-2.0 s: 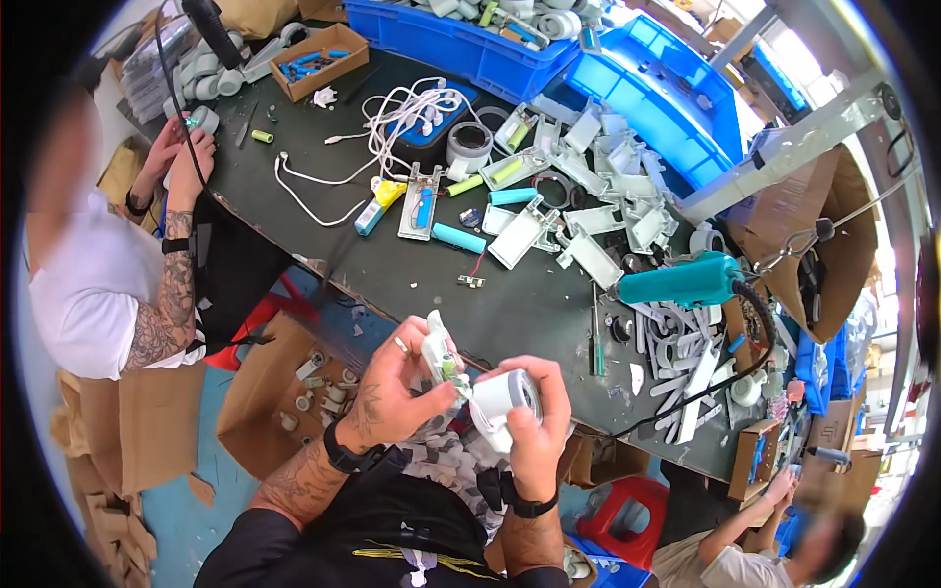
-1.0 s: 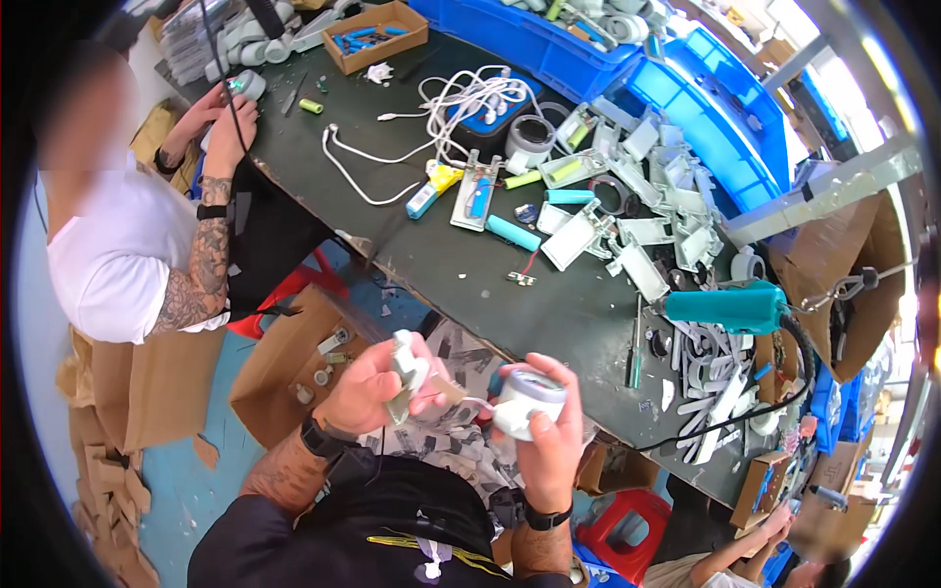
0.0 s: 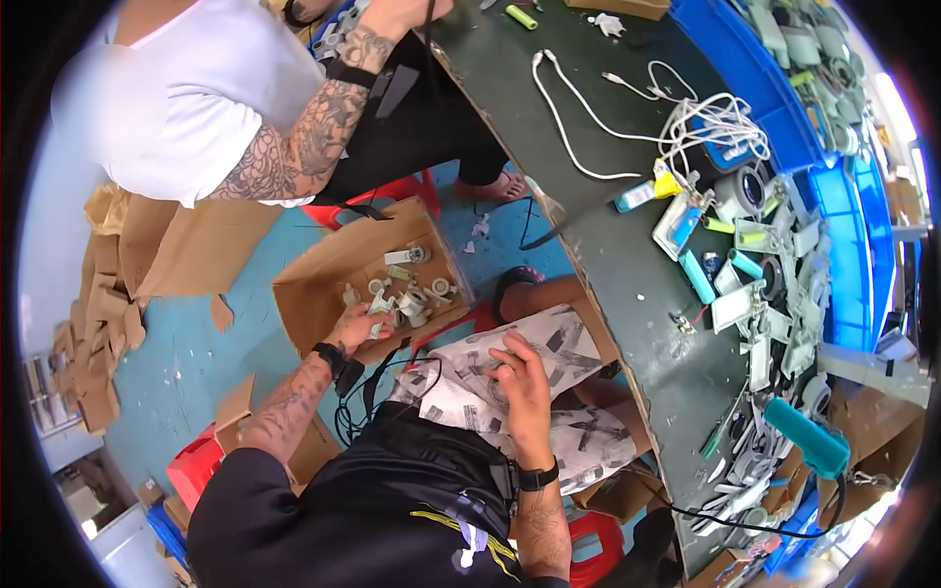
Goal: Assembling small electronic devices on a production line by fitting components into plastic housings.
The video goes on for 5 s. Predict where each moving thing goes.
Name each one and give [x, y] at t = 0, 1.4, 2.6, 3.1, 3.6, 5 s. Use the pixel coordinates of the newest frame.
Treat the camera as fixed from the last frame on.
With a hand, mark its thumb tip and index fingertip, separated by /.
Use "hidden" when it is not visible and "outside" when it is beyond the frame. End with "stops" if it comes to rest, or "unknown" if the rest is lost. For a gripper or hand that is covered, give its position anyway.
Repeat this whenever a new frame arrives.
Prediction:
left hand: [388, 315]/[394, 313] [406, 336]/[402, 324] [422, 286]/[424, 282] [401, 246]/[403, 240] [438, 227]/[439, 221] [609, 250]/[622, 242]
right hand: [499, 370]/[505, 340] [497, 367]/[499, 343] [548, 537]/[531, 538] [469, 533]/[471, 541] outside/[519, 586] [645, 446]/[721, 396]

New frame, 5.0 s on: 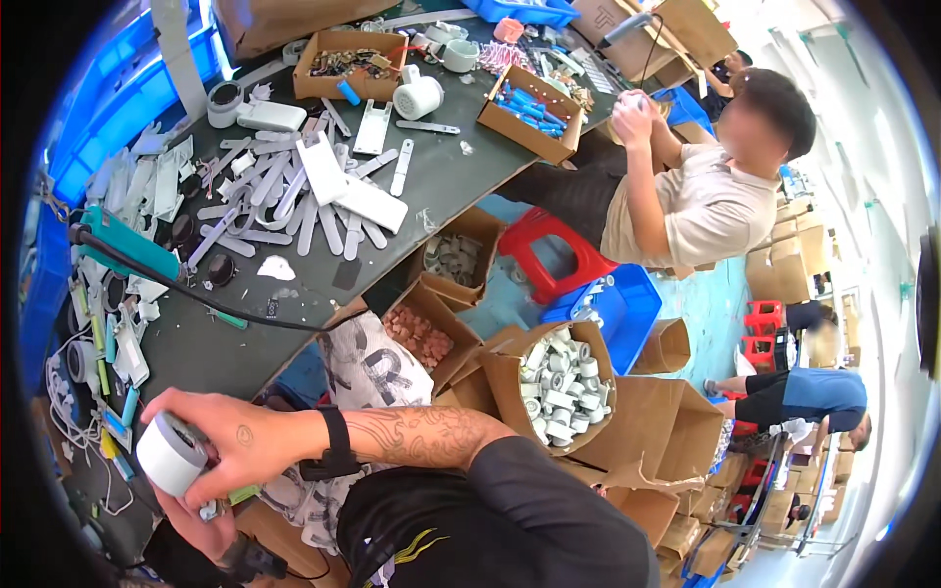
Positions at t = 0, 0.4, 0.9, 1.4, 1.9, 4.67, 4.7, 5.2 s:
round white fan head: [174, 453] [175, 337] [173, 338] [171, 346] [163, 361] [148, 357] stops
open white fan handle housing: [228, 500] [205, 407] [206, 403] [173, 409] [164, 416] [163, 408] [164, 409] [178, 427]
light green battery: [244, 494] [220, 412] [213, 412] [180, 427] [169, 431] hidden hidden [189, 445]
left hand: [153, 486]/[153, 446] [189, 434]/[170, 415] [208, 427]/[188, 410] [190, 410]/[176, 390] [166, 411]/[162, 399] [163, 424]/[150, 370] [165, 427]/[149, 370] [169, 425]/[158, 388]
right hand: [202, 501]/[152, 414] [181, 380]/[170, 330] [186, 374]/[175, 329] [185, 382]/[177, 309] [180, 386]/[173, 309] [188, 407]/[158, 386] [189, 406]/[161, 387] [190, 408]/[171, 403]

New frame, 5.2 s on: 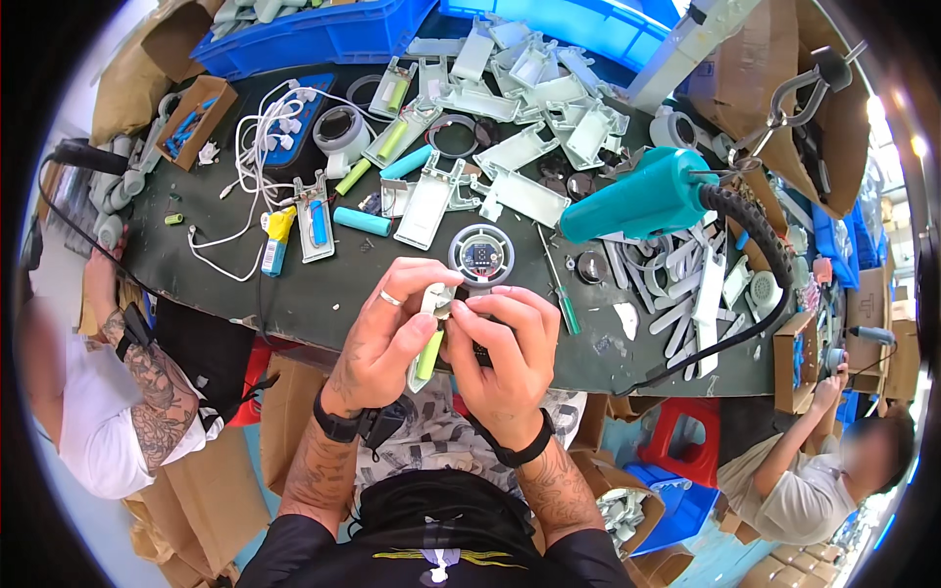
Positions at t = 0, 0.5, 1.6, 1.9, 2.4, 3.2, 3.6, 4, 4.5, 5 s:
open white fan handle housing: [431, 326] [432, 315] [432, 304] [434, 302] [435, 309] stops
left hand: [427, 318]/[452, 279] [440, 320]/[444, 294] [439, 312]/[441, 288] [438, 309]/[441, 281] [430, 321]/[447, 286] [433, 321]/[446, 287] [433, 323]/[444, 295] [430, 317]/[441, 291] stops
right hand: [454, 322]/[458, 309] [449, 329]/[458, 320] [442, 329]/[450, 320] [443, 325]/[448, 316] [456, 324]/[460, 321] [444, 325]/[457, 324] [438, 336]/[454, 341] stops

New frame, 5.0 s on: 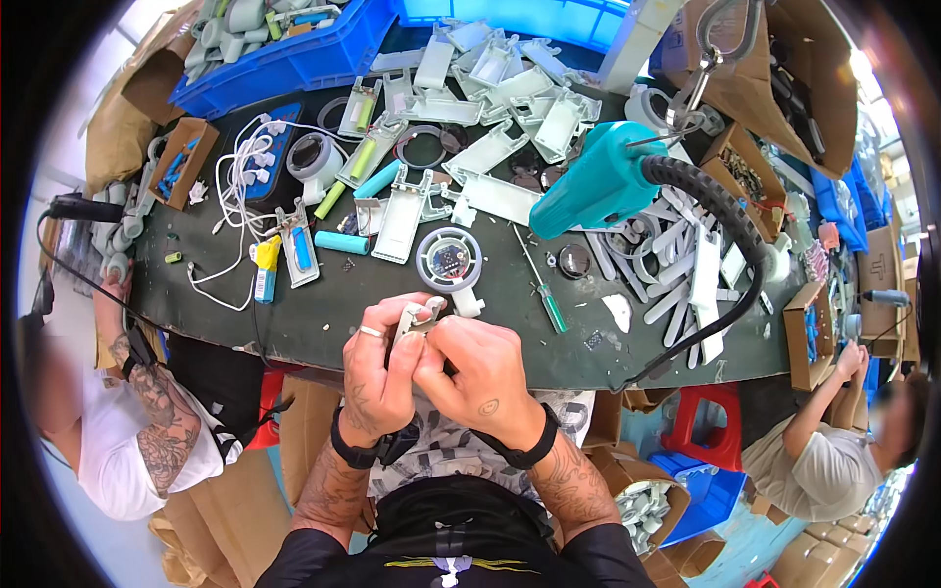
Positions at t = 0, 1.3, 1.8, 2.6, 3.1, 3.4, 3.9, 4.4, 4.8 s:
round white fan head: [448, 260] [445, 241] [453, 266] [456, 253] [444, 247] stops
open white fan handle housing: [412, 322] [403, 314] [386, 316] [389, 313] [407, 304] [412, 304] [407, 312] [361, 306] [328, 279]
light green battery: hidden hidden [381, 335] [388, 330] [407, 319] [423, 341] [434, 320] [474, 409] [578, 429]
left hand: [410, 333]/[418, 305] [386, 316]/[400, 291] [366, 295]/[384, 277] [368, 294]/[386, 272] [388, 307]/[400, 273] [409, 311]/[410, 275] [385, 295]/[394, 269] [345, 271]/[359, 245] [321, 245]/[341, 225]
right hand: [426, 349]/[441, 353] [432, 346]/[444, 355] [442, 341]/[450, 343] [415, 355]/[433, 335] [401, 336]/[436, 302] [402, 341]/[436, 305] [416, 335]/[433, 295] [474, 420]/[478, 385] [587, 421]/[578, 419]

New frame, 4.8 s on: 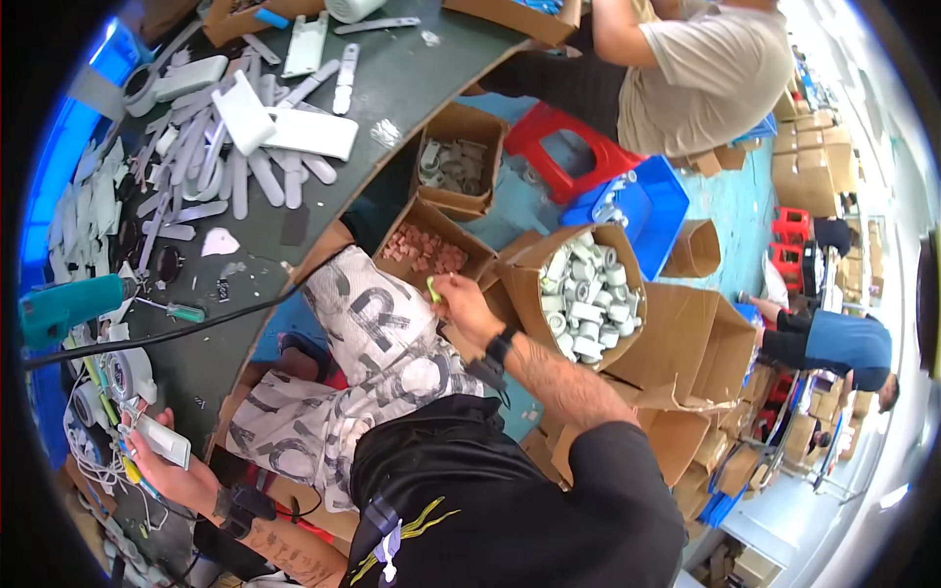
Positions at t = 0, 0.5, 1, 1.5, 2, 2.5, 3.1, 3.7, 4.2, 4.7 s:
open white fan handle housing: [160, 440] [180, 436] [187, 416] [171, 402] [174, 395] [172, 408] [167, 416] [169, 418] [162, 422] [162, 423]
light green battery: [111, 406] [111, 406] [111, 406] [103, 415] [95, 426] [86, 439] [133, 424] [197, 402] [199, 402] hidden
left hand: [134, 433]/[131, 406] [150, 429]/[137, 405] [171, 405]/[162, 384] [172, 402]/[160, 383] [173, 395]/[166, 378] [174, 403]/[156, 386] [170, 415]/[143, 388] [180, 426]/[138, 389] [174, 436]/[135, 393] [178, 440]/[135, 397]
right hand: [433, 277]/[426, 283] [376, 235]/[372, 232] [271, 439]/[253, 446] [125, 430]/[125, 439] [130, 430]/[130, 438] [59, 427]/[55, 420] [176, 397]/[161, 393] [182, 412]/[168, 417] stops

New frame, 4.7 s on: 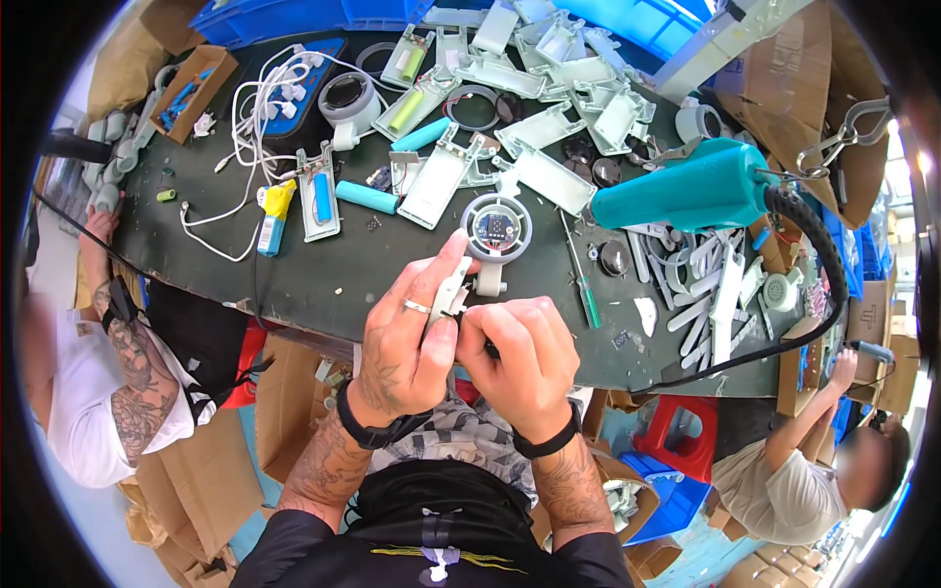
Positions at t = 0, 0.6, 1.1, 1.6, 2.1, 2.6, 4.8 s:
round white fan head: [496, 228] [496, 228] [496, 228] [496, 228] [496, 228] [496, 228] [492, 286]
open white fan handle housing: [448, 293] [447, 294] [445, 291] [444, 290] [442, 290] [448, 291] [398, 317]
light green battery: hidden hidden hidden hidden [493, 342] [495, 342] [453, 350]
right hand: [471, 314]/[477, 311] [473, 311]/[479, 307] [461, 317]/[476, 309] [462, 312]/[471, 309] [455, 315]/[468, 307] [460, 313]/[472, 309] [466, 327]/[522, 259]

